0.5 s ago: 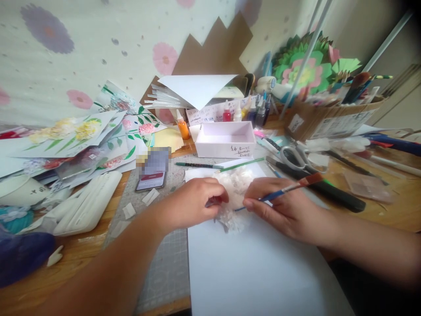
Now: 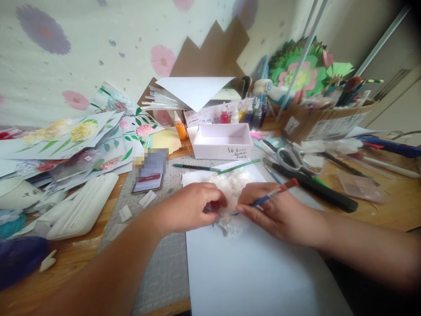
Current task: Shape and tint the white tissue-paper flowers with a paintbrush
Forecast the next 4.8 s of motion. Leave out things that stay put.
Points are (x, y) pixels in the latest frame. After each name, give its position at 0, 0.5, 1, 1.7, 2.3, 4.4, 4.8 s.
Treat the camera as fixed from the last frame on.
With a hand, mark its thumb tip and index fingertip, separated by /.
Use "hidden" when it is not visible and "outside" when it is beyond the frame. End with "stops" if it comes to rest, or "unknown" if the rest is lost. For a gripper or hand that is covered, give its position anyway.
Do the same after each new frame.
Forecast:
blue-handled paintbrush: (266, 197) (276, 183) (306, 179) (292, 201) (297, 198) (248, 189) (245, 186)
left hand: (216, 213)/(225, 213) (214, 215)/(229, 212) (176, 177)/(181, 172) (192, 180)/(189, 183) (201, 180)/(202, 176) (219, 193)/(222, 195) (223, 202)/(224, 206)
right hand: (239, 208)/(244, 217) (250, 192)/(253, 203) (268, 188)/(267, 201) (261, 212)/(257, 216) (265, 208)/(261, 214) (233, 201)/(237, 202) (232, 199)/(239, 201)

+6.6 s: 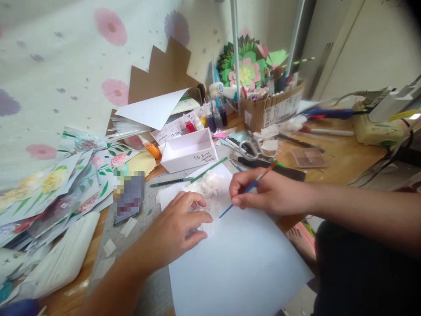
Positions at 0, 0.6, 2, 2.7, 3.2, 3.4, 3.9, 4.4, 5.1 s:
blue-handled paintbrush: (249, 188) (241, 192) (237, 195) (240, 201) (236, 200) (238, 201) (236, 202) (233, 198) (232, 198)
left hand: (202, 231)/(211, 225) (193, 223)/(209, 223) (194, 235)/(208, 232) (193, 226)/(202, 230) (186, 212)/(192, 215) (162, 194)/(164, 193) (163, 203)/(164, 197) (160, 199)/(162, 203) (195, 233)/(195, 236)
right hand: (233, 203)/(238, 204) (228, 207)/(224, 209) (225, 208)/(221, 211) (228, 213)/(225, 218) (223, 215)/(221, 220) (222, 214)/(223, 221) (218, 216)/(221, 222) (218, 213)/(219, 217) (219, 212)/(217, 215)

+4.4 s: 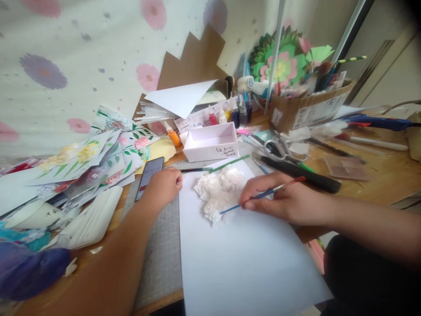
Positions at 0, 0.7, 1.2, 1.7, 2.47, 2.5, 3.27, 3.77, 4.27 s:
blue-handled paintbrush: (264, 194) (261, 193) (279, 190) (274, 215) (287, 246) (290, 247) hidden hidden hidden
white sheet with tissue-paper flowers: (238, 226) (238, 226) (238, 226) (238, 226) (238, 226) (238, 226) (238, 226) (232, 236) (246, 231)
left hand: (179, 184)/(181, 188) (216, 221)/(215, 224) (214, 215)/(217, 220) (214, 204)/(212, 208) (210, 201)/(211, 204) (210, 202)/(211, 204) (176, 269)/(177, 278) outside outside
right hand: (246, 206)/(245, 210) (246, 205)/(243, 208) (257, 202)/(257, 208) (252, 219)/(245, 224) (254, 242)/(249, 242) (256, 242)/(250, 242) (320, 165)/(294, 159) (313, 247)/(291, 226) (341, 259)/(315, 238)

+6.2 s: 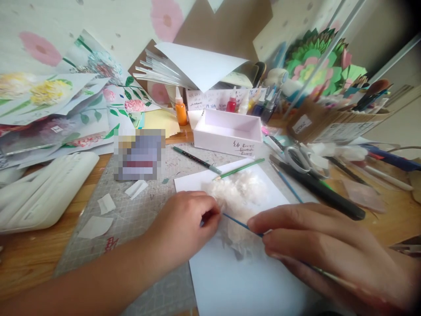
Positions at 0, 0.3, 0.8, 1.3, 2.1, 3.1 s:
blue-handled paintbrush: (289, 255) (292, 262) (279, 256) (249, 253) (332, 269) hidden
left hand: (216, 215)/(217, 223) (216, 214)/(216, 223) (216, 215)/(216, 223) (214, 215)/(217, 223) (206, 202)/(222, 199) (222, 175)/(216, 174)
right hand: (289, 256)/(269, 252) (289, 263)/(266, 261) (286, 260)/(261, 253) (270, 273)/(253, 266) (311, 258)/(291, 256) (337, 246)/(313, 210)

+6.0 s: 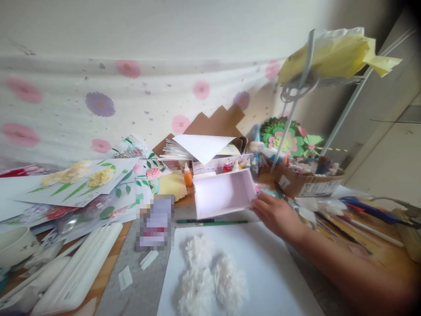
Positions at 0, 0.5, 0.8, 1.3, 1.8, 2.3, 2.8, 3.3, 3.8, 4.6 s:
white sheet with tissue-paper flowers: (237, 281) (237, 281) (237, 281) (236, 273) (125, 212) (125, 185) (107, 207) (117, 203) stops
shallow white box: (225, 193) (233, 181) (240, 188) (246, 204) (257, 193) (249, 205) (239, 210) (247, 203) outside outside
folded white paper strip: (149, 259) (149, 259) (149, 259) (149, 259) (149, 259) (149, 259) (149, 259) (149, 259) (141, 275) hidden
larger white tissue scrap: (91, 312) (91, 312) (91, 312) (91, 312) (91, 312) (91, 312) (91, 312) hidden hidden (82, 315)
right hand: (253, 206)/(252, 208) (260, 198)/(261, 199) (265, 204)/(266, 206) (272, 216)/(274, 220) (285, 207)/(285, 210) (276, 218)/(276, 220) (264, 222)/(263, 222) (271, 218)/(271, 218) outside outside

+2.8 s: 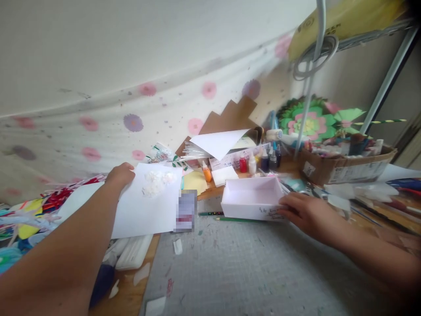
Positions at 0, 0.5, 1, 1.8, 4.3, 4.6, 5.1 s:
shallow white box: (253, 198) (261, 191) (243, 290) (239, 288) (241, 258) stops
left hand: (141, 165)/(139, 163) (174, 283)/(172, 272) (170, 267)/(172, 275) (141, 275)/(151, 262) unknown
right hand: (281, 209)/(280, 209) (287, 205)/(289, 205) outside (290, 314)/outside (338, 174)/(335, 172) (330, 182)/(329, 179) (327, 179)/(328, 174)

